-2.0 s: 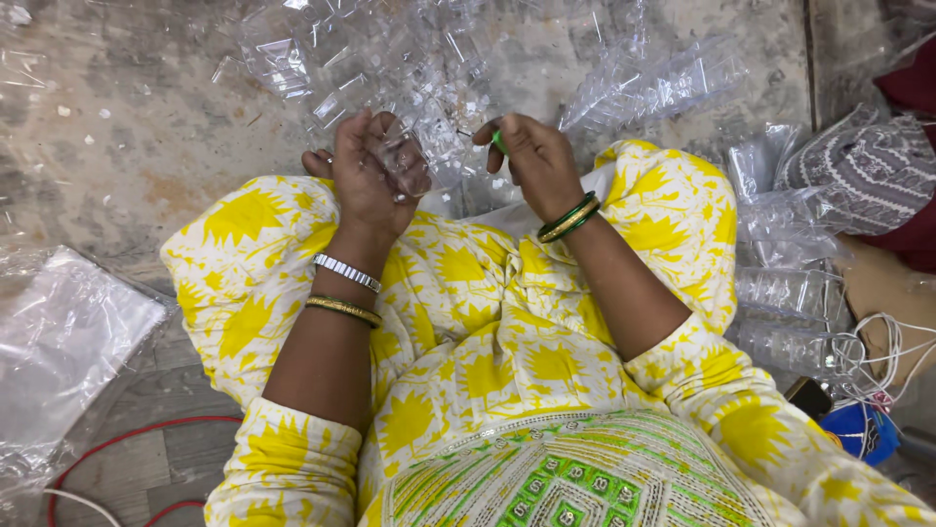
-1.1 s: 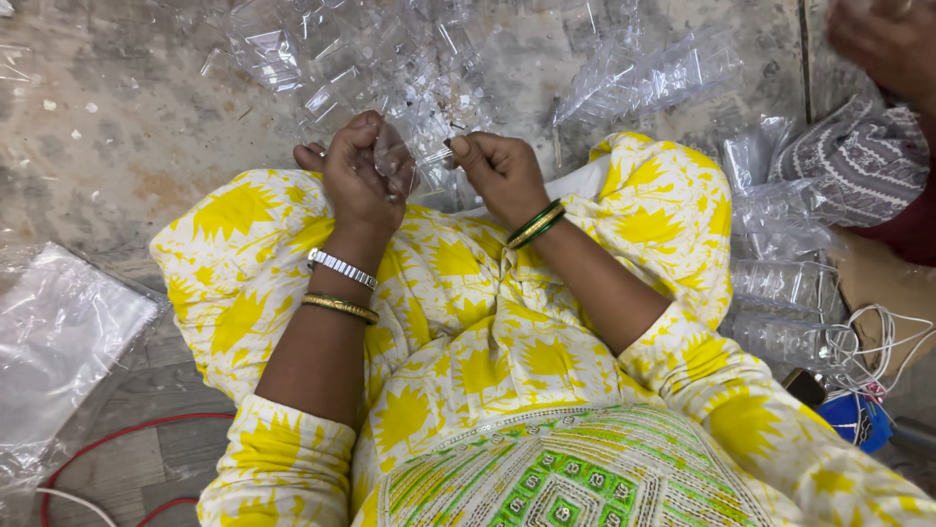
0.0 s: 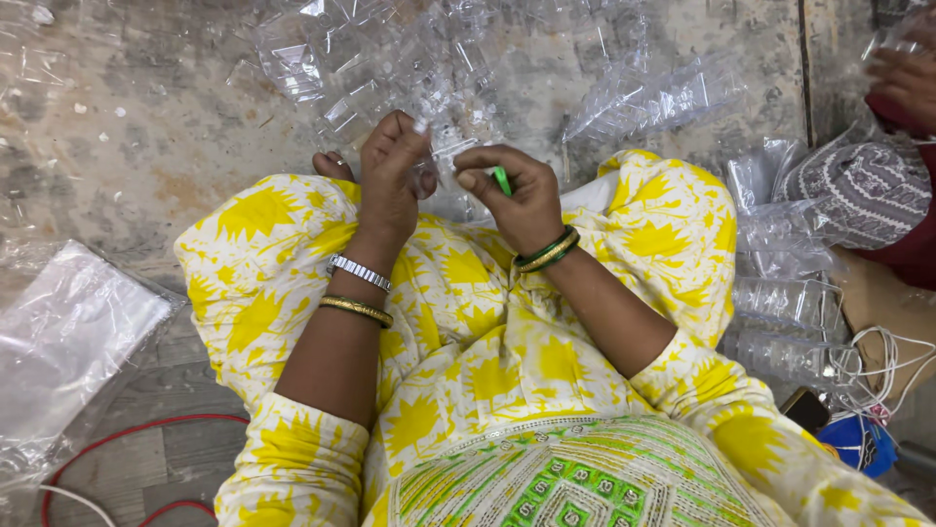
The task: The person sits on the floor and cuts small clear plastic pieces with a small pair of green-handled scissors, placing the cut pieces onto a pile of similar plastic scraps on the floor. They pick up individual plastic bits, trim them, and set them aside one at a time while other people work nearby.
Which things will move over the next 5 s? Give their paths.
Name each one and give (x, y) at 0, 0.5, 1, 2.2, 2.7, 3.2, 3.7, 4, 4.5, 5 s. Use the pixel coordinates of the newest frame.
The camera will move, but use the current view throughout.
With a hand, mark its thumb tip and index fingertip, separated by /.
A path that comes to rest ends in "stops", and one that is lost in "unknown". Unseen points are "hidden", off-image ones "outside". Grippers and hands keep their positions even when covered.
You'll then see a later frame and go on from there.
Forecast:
green-handled cutter: (502, 180) (525, 164) (603, 143) (483, 73) (494, 112) (540, 118) (530, 139) (524, 160) (472, 153) (474, 155)
small clear plastic box: (443, 152) (453, 160) (542, 98) hidden hidden hidden hidden hidden hidden hidden
small clear plastic box: hidden hidden hidden hidden (485, 82) (488, 104) (447, 143) (412, 155) stops
left hand: (412, 125)/(411, 146) (433, 143)/(434, 147) (403, 153)/(367, 113) (395, 126)/(348, 98) (409, 129)/(380, 104) (411, 125)/(395, 112) (413, 111)/(418, 132) (381, 104)/(399, 133) (381, 119)/(385, 120) (379, 127)/(395, 122)
right hand: (465, 178)/(465, 162) (485, 160)/(480, 155) (573, 118)/(570, 108) (480, 88)/(477, 36) (484, 127)/(491, 95) (506, 108)/(513, 94) (492, 133)/(497, 98) (507, 105)/(492, 111) (472, 142)/(464, 171) (485, 132)/(468, 167)

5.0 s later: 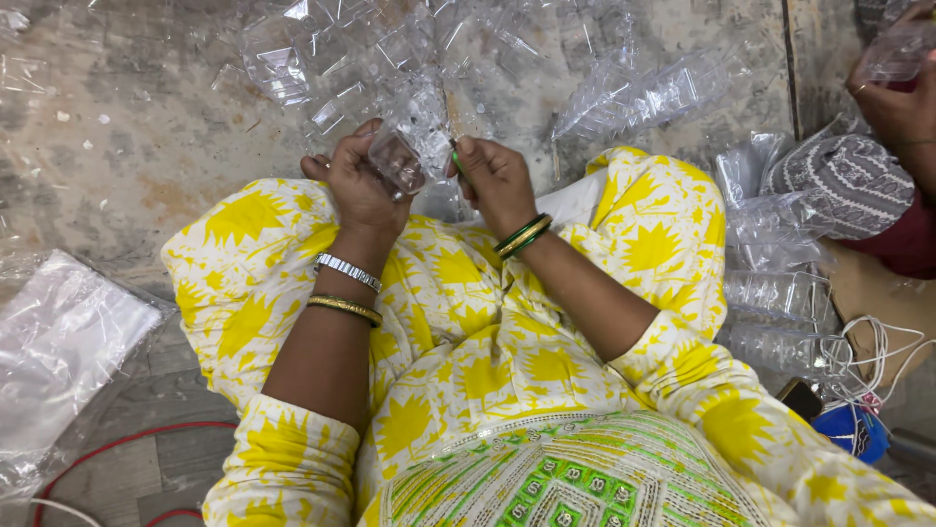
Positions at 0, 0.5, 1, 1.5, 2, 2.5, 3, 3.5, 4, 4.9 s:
green-handled cutter: (458, 161) (488, 147) (500, 147) (467, 158) (474, 184) (495, 156) (480, 179) (456, 167) (472, 189) (672, 113)
small clear plastic box: (399, 158) (423, 131) (438, 158) (415, 160) (394, 159) (426, 167) (396, 159) (402, 163) (413, 165) (638, 96)
left hand: (364, 135)/(379, 130) (382, 141)/(382, 145) (384, 124)/(407, 140) (377, 127)/(392, 142) (354, 126)/(374, 140) (399, 135)/(403, 155) (360, 134)/(363, 145) (371, 137)/(378, 131) (376, 129)/(383, 149) (396, 130)/(397, 127)
right hand: (467, 138)/(452, 173) (466, 127)/(466, 170) (458, 142)/(462, 138) (476, 143)/(462, 166) (470, 155)/(455, 187) (458, 149)/(470, 155) (455, 163)/(453, 183) (456, 162)/(443, 181) (438, 181)/(444, 162) (662, 98)/(654, 71)

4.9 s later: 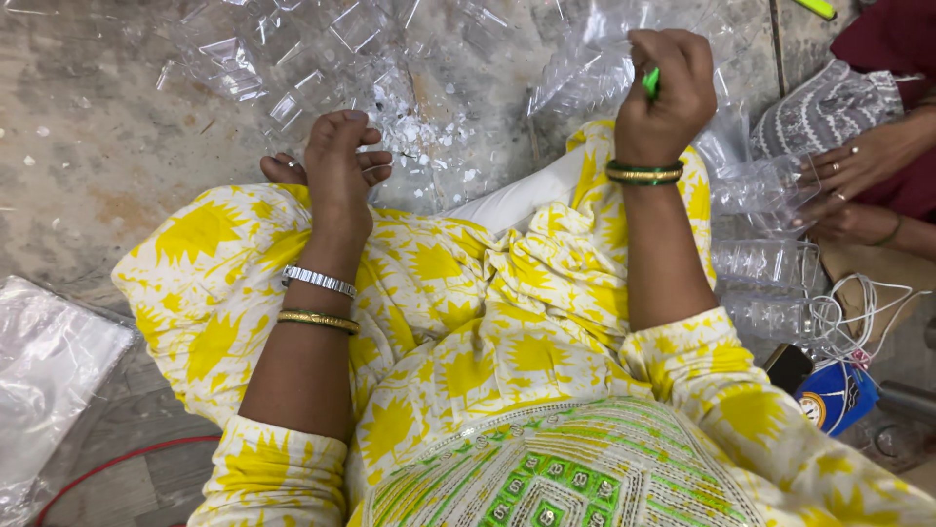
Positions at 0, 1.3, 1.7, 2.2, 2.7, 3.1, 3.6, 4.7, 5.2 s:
green-handled cutter: (651, 82) (640, 82) (490, 75) (455, 53) (489, 91) (482, 109) (480, 120) (442, 112) (439, 133)
small clear plastic box: hidden hidden hidden (427, 73) (405, 129) (397, 134) (375, 127) (401, 145) (366, 128)
left hand: (361, 119)/(362, 116) (344, 112)/(344, 103) (344, 102)/(361, 135) (362, 106)/(364, 116) (350, 98)/(380, 109) (330, 91)/(395, 106) (340, 99)/(361, 114) (372, 111)/(392, 146) (325, 98)/(354, 122)
right hand: (639, 66)/(629, 37) (635, 66)/(628, 40) (484, 56)/(472, 42) (443, 75)/(445, 39) (453, 69)/(446, 75) (438, 111)/(440, 117) (436, 129)/(444, 141) (449, 96)/(438, 122) (439, 119)/(439, 150)

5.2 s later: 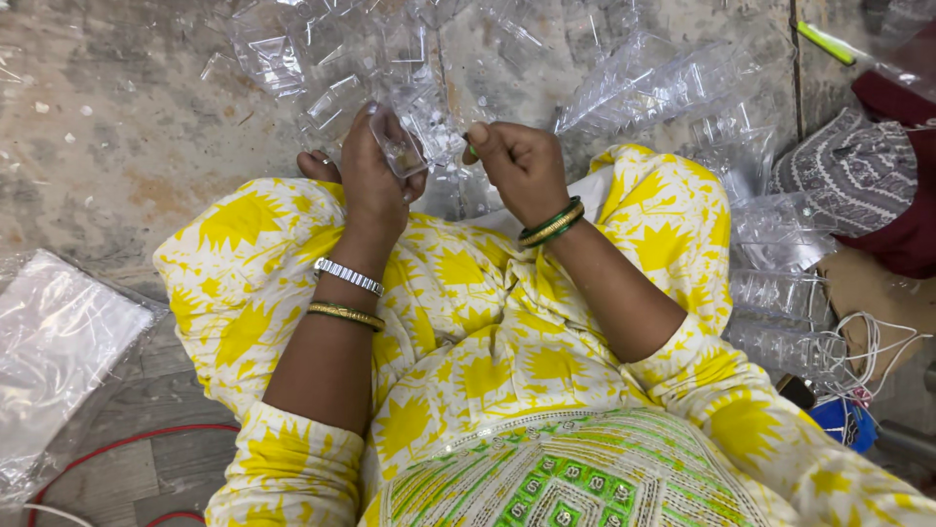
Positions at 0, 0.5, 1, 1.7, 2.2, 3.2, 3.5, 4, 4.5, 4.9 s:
green-handled cutter: (471, 149) (491, 147) (512, 145) (476, 164) (481, 168) (488, 175) (456, 173) (479, 187) (669, 133) (693, 115)
small clear plastic box: (402, 139) (393, 144) (448, 163) (401, 159) (397, 156) (403, 155) (408, 165) (409, 156) (628, 101) (658, 95)
left hand: (367, 108)/(391, 132) (347, 113)/(352, 100) (407, 119)/(418, 145) (372, 125)/(376, 142) (365, 124)/(371, 143) (367, 133)/(372, 140) (371, 132)/(374, 138) (358, 119)/(378, 148) (376, 126)/(380, 128) (384, 127)/(382, 131)
right hand: (474, 136)/(469, 165) (445, 168)/(435, 198) (468, 140)/(479, 138) (482, 143)/(453, 165) (442, 202)/(438, 214) (460, 170)/(460, 197) (464, 165)/(456, 177) (442, 181)/(443, 162) (649, 115)/(643, 89) (689, 107)/(678, 79)

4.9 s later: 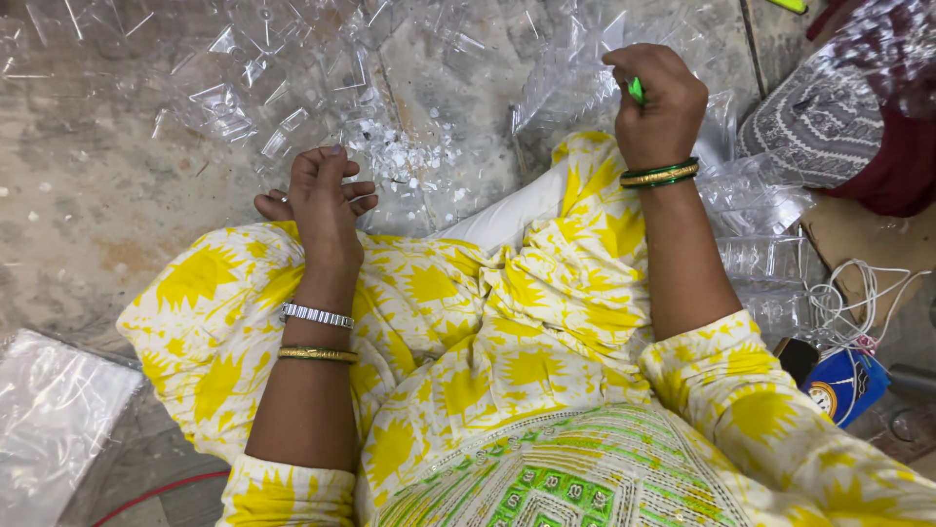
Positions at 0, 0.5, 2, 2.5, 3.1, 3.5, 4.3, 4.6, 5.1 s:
green-handled cutter: (636, 91) (614, 83) (421, 137) (450, 181) (466, 172) (472, 170) (503, 134) (489, 142) (444, 148)
small clear plastic box: hidden hidden (372, 146) (377, 172) (370, 154) (394, 153) (420, 148) (406, 161) (387, 181)
left hand: (336, 151)/(336, 155) (265, 152)/(244, 146) (328, 121)/(327, 115) (300, 121)/(354, 119) (286, 127)/(333, 109) (332, 125)/(356, 100) (377, 150)/(385, 111) (359, 134)/(374, 151) (362, 147)/(383, 153)
right hand: (632, 82)/(613, 57) (584, 65)/(571, 30) (379, 173)/(387, 116) (408, 192)/(402, 187) (422, 159)/(413, 159) (431, 174)/(418, 161) (451, 125)/(449, 104) (443, 134)/(436, 114) (443, 144)/(444, 148)

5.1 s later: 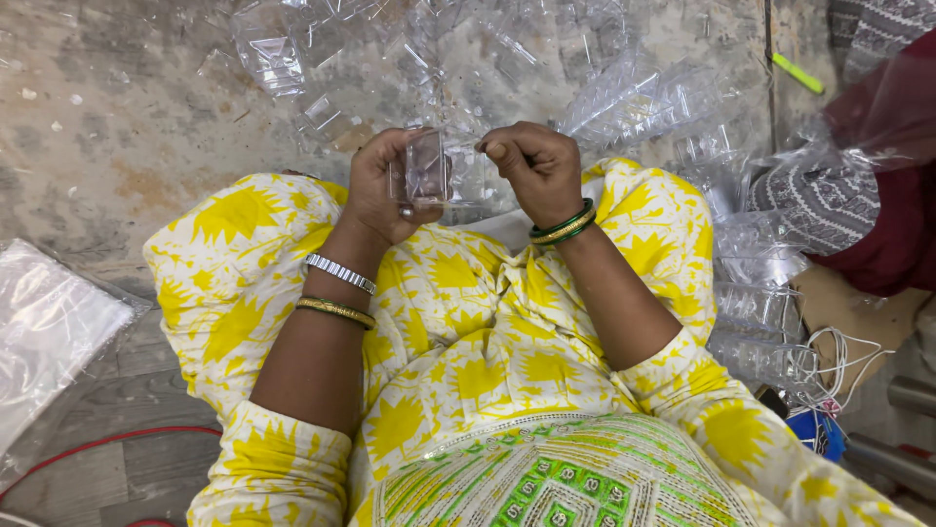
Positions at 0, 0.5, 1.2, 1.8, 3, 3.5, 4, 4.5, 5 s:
green-handled cutter: (487, 148) (465, 172) (501, 178) (488, 168) (456, 162) (466, 194) (463, 185) (514, 163) (452, 170)
small clear plastic box: (424, 168) (418, 153) (435, 156) (408, 165) (394, 162) (407, 161) (394, 169) (411, 148) (399, 165)
left hand: (407, 131)/(426, 141) (385, 124)/(383, 145) (395, 131)/(396, 141) (386, 130)/(384, 144) (365, 123)/(367, 142) (370, 123)/(369, 154) (363, 121)/(362, 140) (369, 109)/(381, 125) (364, 122)/(377, 134)
right hand: (489, 143)/(485, 148) (470, 168)/(466, 179) (480, 142)/(476, 169) (451, 162)/(465, 179) (460, 144)/(451, 182) (436, 193)/(436, 208) (423, 179)/(424, 164) (470, 165)/(476, 143) (457, 162)/(447, 188)

